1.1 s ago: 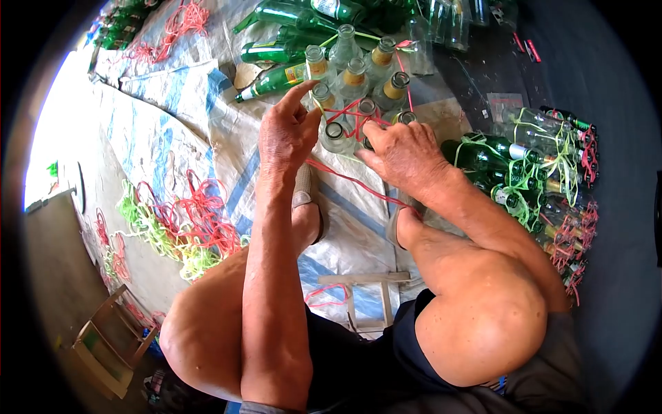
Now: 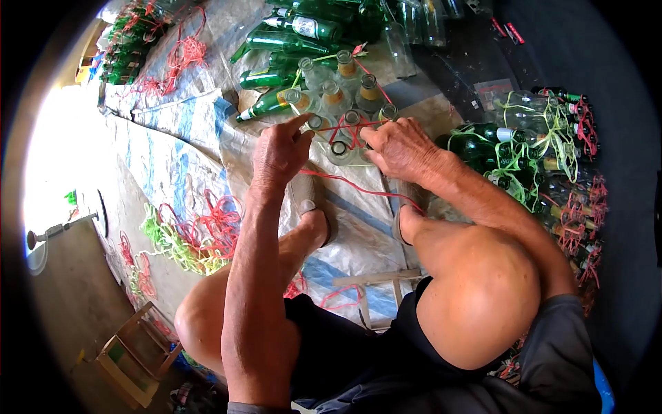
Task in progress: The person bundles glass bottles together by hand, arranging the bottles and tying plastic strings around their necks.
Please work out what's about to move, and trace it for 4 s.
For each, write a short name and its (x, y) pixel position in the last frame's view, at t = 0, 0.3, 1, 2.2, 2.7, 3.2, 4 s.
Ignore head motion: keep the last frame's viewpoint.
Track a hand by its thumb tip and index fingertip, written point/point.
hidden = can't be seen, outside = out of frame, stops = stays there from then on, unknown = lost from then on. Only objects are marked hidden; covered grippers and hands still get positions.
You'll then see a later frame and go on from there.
bundle of clear glass bottles: (343, 108) (348, 114) (352, 141) (361, 135) (365, 139) (357, 140) (346, 151)
red plastic string: (337, 127) (350, 144) (384, 160) (384, 203) (365, 187) (365, 195) (355, 177)
left hand: (309, 134)/(308, 115) (332, 153)/(329, 138) (367, 182)/(361, 167) (367, 172)/(363, 170) (361, 157)/(355, 157) (352, 162)/(346, 162) (348, 184)/(346, 181)
right hand: (369, 153)/(377, 141) (398, 150)/(400, 138) (418, 146)/(411, 137) (394, 170)/(379, 153) (387, 174)/(378, 151) (387, 171)/(377, 149) (386, 170)/(373, 149)

